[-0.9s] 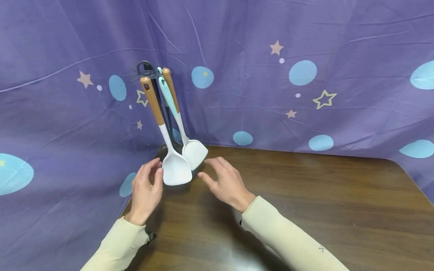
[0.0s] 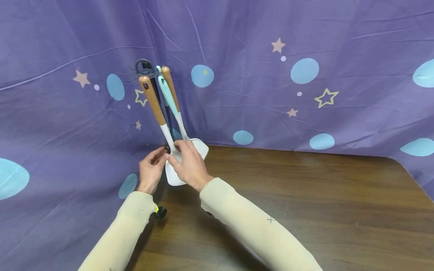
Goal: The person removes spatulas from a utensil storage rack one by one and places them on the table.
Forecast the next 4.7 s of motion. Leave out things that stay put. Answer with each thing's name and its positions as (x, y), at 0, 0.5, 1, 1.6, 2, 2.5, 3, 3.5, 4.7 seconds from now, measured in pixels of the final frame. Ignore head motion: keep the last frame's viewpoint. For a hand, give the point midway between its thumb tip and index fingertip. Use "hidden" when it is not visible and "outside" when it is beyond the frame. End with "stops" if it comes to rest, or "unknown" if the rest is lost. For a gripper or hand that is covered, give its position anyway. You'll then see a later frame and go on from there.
dark gray utensil rack: (166, 118) (166, 117) (166, 118) (169, 119) (167, 127) (171, 130) (173, 131) (175, 132) (185, 134)
white spatula with wooden handle: (167, 135) (168, 135) (169, 135) (172, 137) (177, 138) (182, 141) (186, 143) (191, 144) (200, 147)
white spatula with mint handle: (180, 123) (180, 122) (179, 122) (182, 123) (185, 124) (188, 127) (191, 128) (195, 130) (205, 132)
left hand: (161, 150) (165, 151) (167, 150) (170, 153) (172, 155) (174, 158) (177, 160) (179, 162) (187, 165)
right hand: (166, 149) (166, 142) (167, 143) (170, 145) (175, 146) (179, 150) (185, 151) (188, 153) (197, 157)

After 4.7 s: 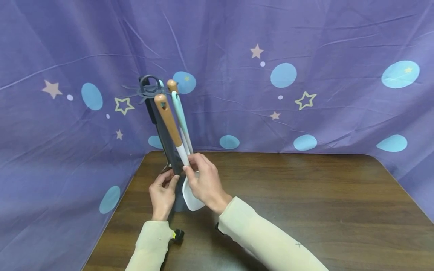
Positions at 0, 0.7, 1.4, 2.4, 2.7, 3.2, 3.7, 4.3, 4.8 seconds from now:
dark gray utensil rack: (167, 142) (172, 142) (178, 144) (192, 144) (197, 144) (204, 144) stops
white spatula with wooden handle: (183, 154) (188, 155) (195, 156) (211, 156) (216, 155) (224, 155) stops
white spatula with mint handle: (187, 139) (192, 139) (199, 139) (214, 139) (219, 139) (227, 138) (230, 139) stops
left hand: (171, 173) (176, 176) (182, 176) (194, 178) (199, 178) (205, 177) stops
right hand: (180, 164) (185, 165) (191, 165) (206, 164) (212, 163) (220, 163) stops

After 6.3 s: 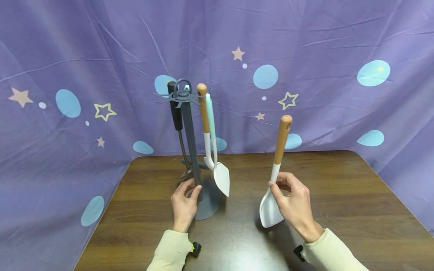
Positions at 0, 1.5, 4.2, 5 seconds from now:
white spatula with wooden handle: (275, 172) (322, 181) hidden hidden
right hand: (267, 181) (316, 187) unknown

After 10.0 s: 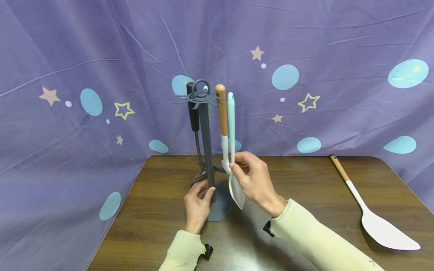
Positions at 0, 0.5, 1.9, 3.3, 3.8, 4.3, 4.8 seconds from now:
white spatula with mint handle: (233, 151) (239, 150) (274, 176) (307, 189) (320, 191) (330, 191) (331, 189)
right hand: (225, 163) (230, 162) (267, 184) (301, 193) (314, 195) (325, 194) (326, 192)

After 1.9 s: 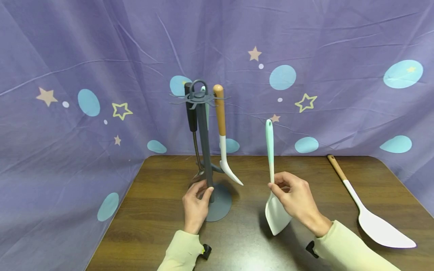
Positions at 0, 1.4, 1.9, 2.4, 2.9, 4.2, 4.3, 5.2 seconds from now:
white spatula with mint handle: (272, 175) (304, 188) (316, 190) (327, 190) (328, 188) (321, 190) stops
right hand: (265, 184) (299, 193) (311, 194) (323, 193) (324, 191) (322, 193) stops

